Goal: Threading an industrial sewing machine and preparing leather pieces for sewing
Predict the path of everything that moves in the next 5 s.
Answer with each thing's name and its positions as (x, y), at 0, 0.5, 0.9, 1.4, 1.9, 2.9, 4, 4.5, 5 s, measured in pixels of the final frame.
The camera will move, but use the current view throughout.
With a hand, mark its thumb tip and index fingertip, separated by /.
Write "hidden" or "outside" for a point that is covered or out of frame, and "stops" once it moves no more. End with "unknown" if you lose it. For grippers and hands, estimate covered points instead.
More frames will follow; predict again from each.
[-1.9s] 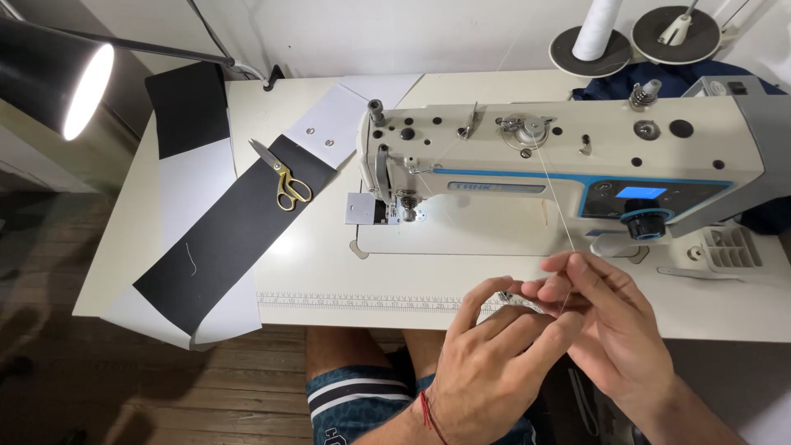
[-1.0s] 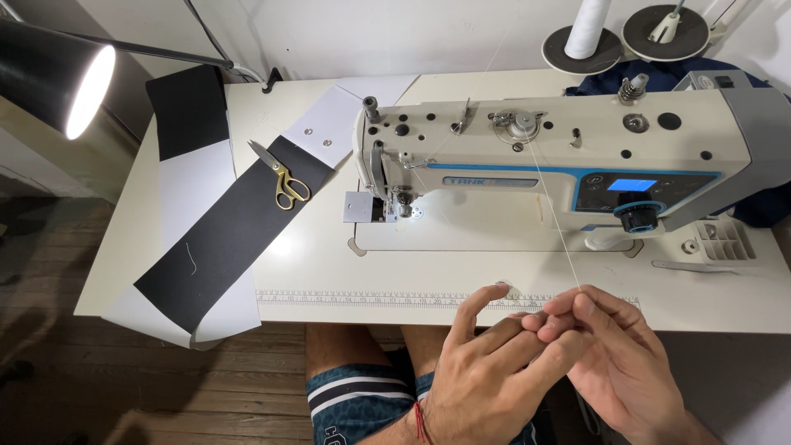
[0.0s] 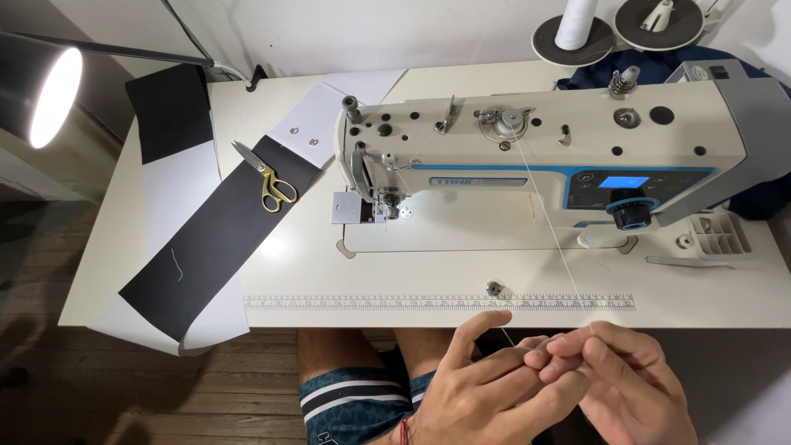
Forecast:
white sewing thread: (582, 307) (570, 317) (577, 319) (570, 319) (554, 319) (525, 318) (521, 321) (537, 323) (545, 324)
left hand: (556, 376)/(579, 374) (526, 381)/(553, 378) (498, 379)/(511, 370) (450, 367)/(452, 373) (401, 366)/(410, 375) (412, 424)/(410, 415) (387, 410)/(405, 428) (398, 409)/(405, 434) (413, 424)/outside
right hand: (593, 342)/(557, 350) (582, 361)/(544, 365) (594, 359)/(557, 382) (590, 354)/(556, 367) (579, 354)/(541, 357) (547, 338)/(507, 313) (544, 347)/(502, 323) (560, 356)/(519, 344) (551, 368)/(540, 384)

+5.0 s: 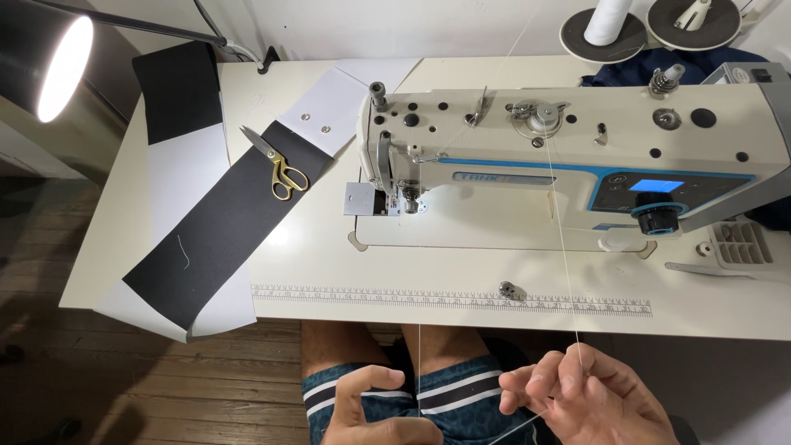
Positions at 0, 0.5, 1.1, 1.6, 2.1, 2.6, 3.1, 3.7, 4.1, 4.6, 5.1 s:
white sewing thread: (577, 333) (574, 333) (546, 337) (537, 341) (523, 342) (521, 342) (509, 341) (508, 345) (514, 334) (511, 324) (513, 312)
metal bobbin winder lever: (555, 105) (555, 105) (555, 105) (555, 105) (555, 105) (555, 105) (555, 105) (551, 104) (551, 103) (533, 99) (533, 97)
left hand: (439, 430)/outside (441, 442)/outside (462, 419)/(429, 444) (464, 414)/(468, 434) (502, 429)/(529, 404) (525, 436)/(549, 410) (512, 414)/(517, 405) (498, 419)/(490, 436) (471, 418)/(470, 429) (468, 407)/(463, 423) (469, 395)/(465, 409)
right hand: (580, 377)/(568, 393) (577, 377)/(566, 398) (544, 417)/(525, 433) outside (554, 409)/(542, 424) (509, 435)/(517, 431) (534, 430)/(514, 420) (573, 107)/(561, 92) (558, 103)/(562, 92) (542, 120)/(550, 101) (522, 118)/(562, 122)

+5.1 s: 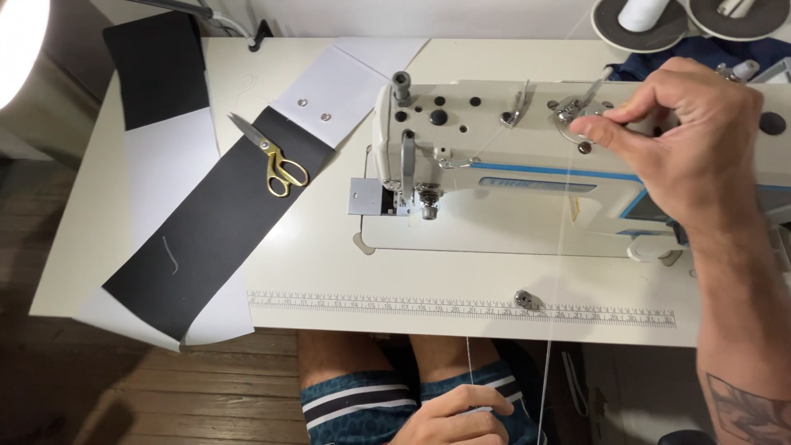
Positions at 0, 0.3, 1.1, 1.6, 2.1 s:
metal bobbin winder lever: (588, 96) (597, 96) (592, 96) (601, 108) (610, 105)
left hand: (503, 437)/outside (493, 431)/(503, 441) (484, 428)/(505, 407) (498, 434)/(512, 439) outside
right hand: (567, 118)/(616, 126) (582, 117)/(601, 114) (657, 55)/(611, 65) (588, 123)/(608, 87) (761, 81)/(748, 94)

